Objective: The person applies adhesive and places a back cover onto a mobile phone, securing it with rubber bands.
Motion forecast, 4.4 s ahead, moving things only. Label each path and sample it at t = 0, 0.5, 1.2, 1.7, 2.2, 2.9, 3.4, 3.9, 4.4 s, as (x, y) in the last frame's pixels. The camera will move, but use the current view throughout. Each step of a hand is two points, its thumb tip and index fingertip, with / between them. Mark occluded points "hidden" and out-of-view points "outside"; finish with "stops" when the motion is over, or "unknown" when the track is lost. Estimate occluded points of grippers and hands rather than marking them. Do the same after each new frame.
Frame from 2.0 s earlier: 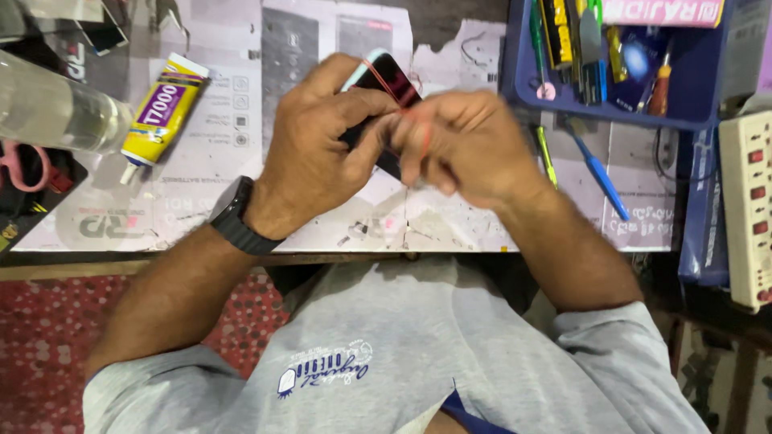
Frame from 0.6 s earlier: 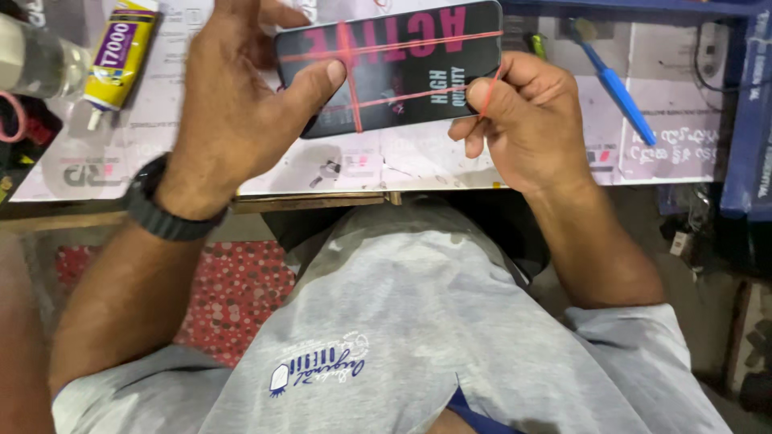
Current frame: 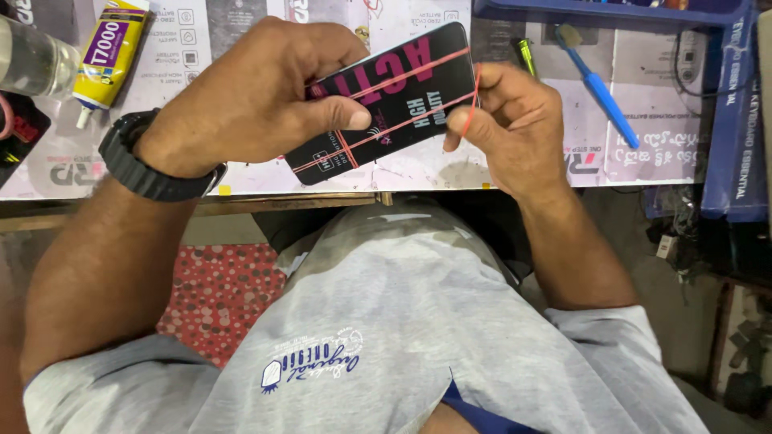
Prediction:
light blue phone with black printed screen: (376, 105) (387, 112) (393, 163) (362, 79) outside (401, 73) (434, 92) outside (416, 174)
red rubber band: (472, 102) (471, 94) (414, 157) (386, 117) (386, 95) (437, 160) (455, 152) (360, 102) (414, 158)
left hand: (367, 128)/(364, 91) (375, 128)/(383, 100) (383, 176)/(420, 151) (348, 99)/(333, 40) outside (375, 114)/(355, 30) (418, 118)/(401, 58) outside (384, 191)/(409, 174)
right hand: (457, 116)/(453, 84) (429, 140)/(462, 41) (419, 211)/(390, 141) (430, 239)/(434, 200) (450, 235)/(465, 214) (608, 169)/(484, 109) (488, 252)/(473, 129) (532, 292)/(537, 263) (563, 127)/(441, 99)

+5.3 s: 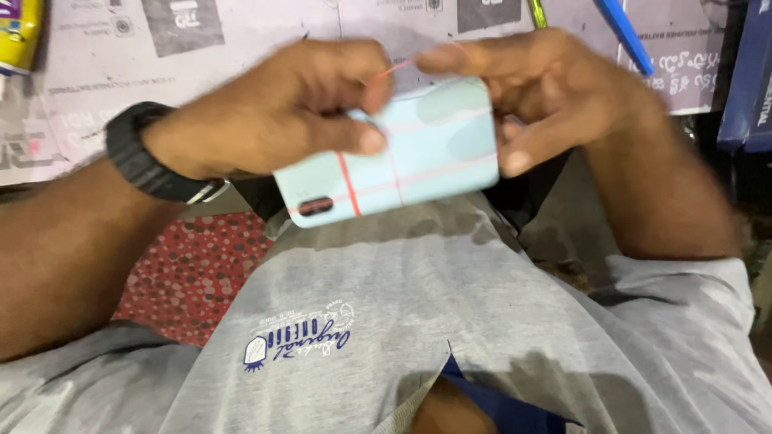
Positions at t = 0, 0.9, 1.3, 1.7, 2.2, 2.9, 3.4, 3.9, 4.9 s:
light blue phone with black printed screen: (388, 154) (437, 163) (293, 6) (297, 8) (405, 149) (372, 192) (342, 102) (351, 48) (392, 67)
red rubber band: (396, 163) (386, 127) (382, 110) (368, 102) (403, 123) (375, 203) (345, 102) (353, 71) (396, 74)
left hand: (384, 142)/(383, 118) (405, 165)/(405, 143) (252, 5)/outside (262, 8)/outside (398, 169)/(393, 167) (374, 180)/(379, 148) (333, 90)/(316, 64) (318, 40)/(290, 14) (357, 66)/(341, 63)
right hand: (511, 176)/(431, 86) (617, 141)/(450, 72) (456, 246)/(481, 213) (445, 222)/(467, 199) (533, 135)/(421, 47) (454, 195)/(372, 134) (441, 150)/(420, 103) (399, 138)/(413, 135) (428, 11)/outside

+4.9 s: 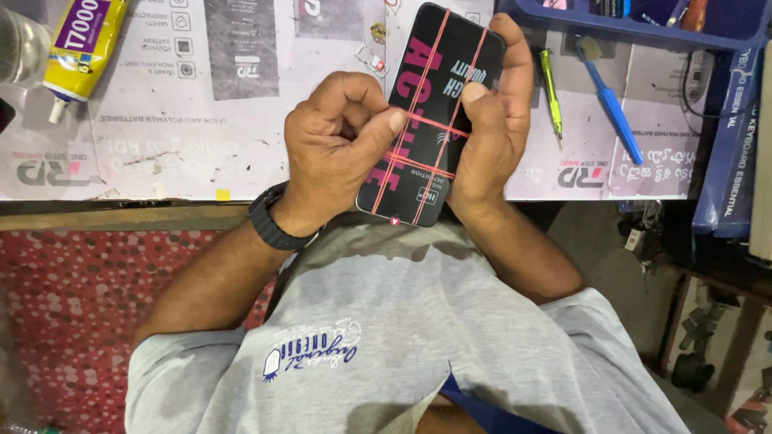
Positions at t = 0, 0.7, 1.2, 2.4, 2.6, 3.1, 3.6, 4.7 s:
light blue phone with black printed screen: (429, 116) hidden hidden outside outside outside outside (359, 63)
red rubber band: (432, 123) hidden hidden outside outside outside (341, 14) (364, 87)
red rubber band: hidden hidden (401, 0) outside outside hidden hidden (401, 34)
right hand: (469, 75)/(495, 7) (426, 22)/(431, 17) (442, 8)/outside (340, 32)/(337, 29) (332, 23)/(330, 34) (287, 23)/(274, 16) (436, 12)/outside (390, 94)/outside

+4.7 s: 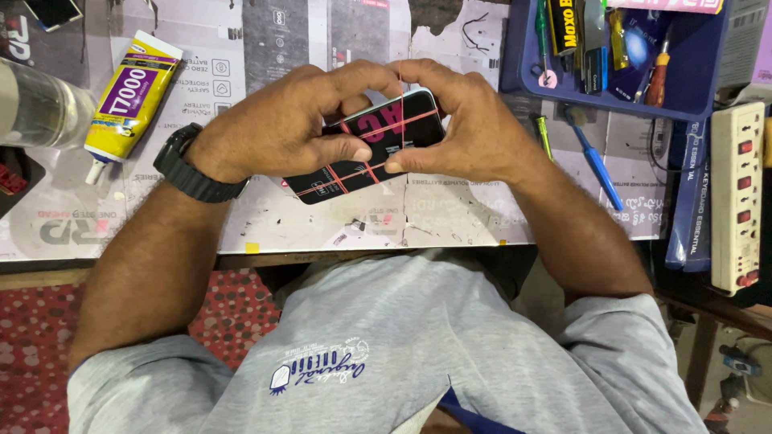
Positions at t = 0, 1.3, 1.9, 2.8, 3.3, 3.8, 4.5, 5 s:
light blue phone with black printed screen: (362, 145) (347, 101) (365, 89) (396, 233) (376, 209) (364, 128) (413, 182) (372, 99)
red rubber band: (367, 164) (357, 123) (369, 127) (395, 239) (376, 225) (364, 148) (432, 159) (365, 131)
red rubber band: (398, 121) (411, 156) (426, 125) (432, 231) (410, 211) (416, 149) (456, 195) (404, 156)
left hand: (367, 156)/(397, 89) (348, 94)/(356, 36) (350, 98)/(347, 26) (411, 223)/(415, 149) (400, 196)/(396, 175) (370, 107)/(372, 60) (438, 207)/(452, 206) (363, 83)/(353, 47)
right hand: (389, 169)/(386, 79) (447, 289)/(473, 265) (633, 240)/(553, 195) (445, 233)/(422, 132) (489, 258)/(445, 182) (436, 241)/(446, 222) (526, 224)/(456, 146) (459, 263)/(455, 219)

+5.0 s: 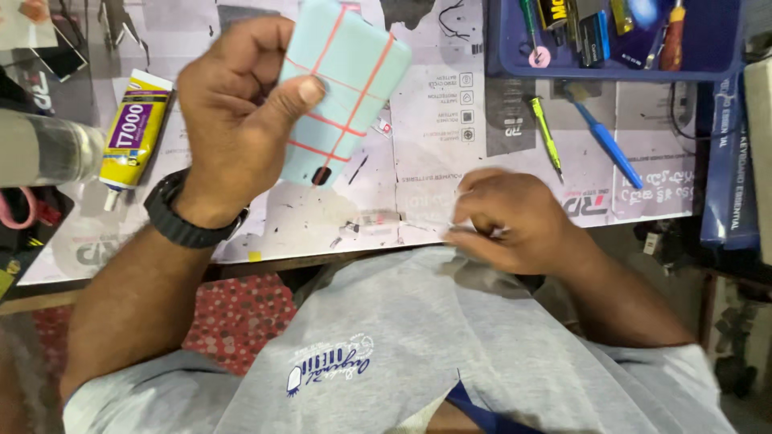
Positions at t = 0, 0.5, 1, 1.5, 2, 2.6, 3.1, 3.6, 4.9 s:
light blue phone with black printed screen: (338, 90) (368, 154) (367, 236) (364, 162) (391, 141) (394, 170) (388, 163) (375, 161) (388, 133)
red rubber band: (335, 123) (381, 130) (367, 248) (367, 181) (393, 155) (392, 179) (383, 174) (371, 171) (370, 136)
red rubber band: (386, 145) (418, 163) (404, 230) (392, 148) (407, 117) (405, 141) (397, 136) (398, 140) (411, 125)
left hand: (324, 75)/(312, 40) (400, 176)/(404, 168) (392, 232)/(404, 177) (377, 144)/(360, 129) (379, 110)/(363, 82) (378, 122)/(378, 76) (374, 106)/(384, 70) (379, 113)/(390, 75) (343, 188)/(389, 118)
right hand: (459, 250)/(452, 205) (538, 161)/(443, 105) (440, 245)/(400, 170) (437, 212)/(419, 159) (428, 149)/(456, 62) (436, 160)/(433, 87) (427, 155)/(427, 88) (435, 136)/(417, 85) (423, 131)/(432, 99)

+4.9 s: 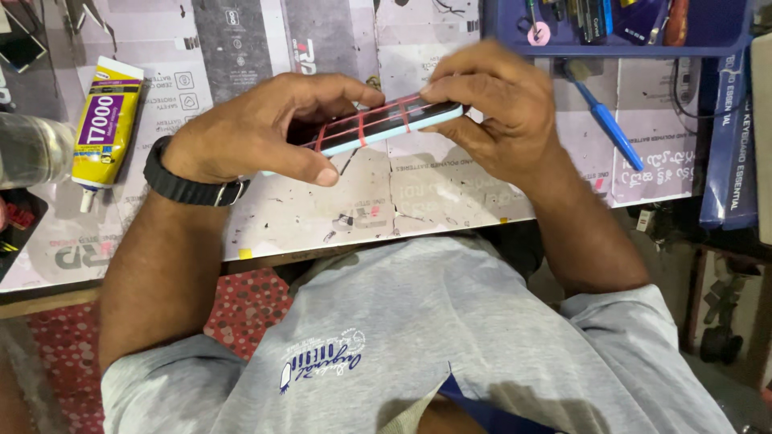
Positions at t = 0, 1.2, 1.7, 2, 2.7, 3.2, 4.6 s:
light blue phone with black printed screen: (380, 124) (316, 61) (357, 54) (358, 57) (367, 58) (376, 79) (370, 46)
red rubber band: (361, 128) (323, 59) (360, 57) (357, 56) (361, 37) hidden (369, 37)
red rubber band: (404, 116) (346, 110) (372, 112) (371, 116) (378, 94) (381, 111) (376, 95)
left hand: (333, 184)/(381, 108) outside outside/(413, 3) outside/(410, 5) outside/(374, 9) (364, 2)/(387, 28) outside
right hand: (417, 122)/(426, 87) (376, 170)/(401, 86) (393, 168)/(426, 98) (393, 164)/(422, 110) (379, 132)/(391, 86) (384, 148)/(390, 108) (420, 68)/(422, 49)

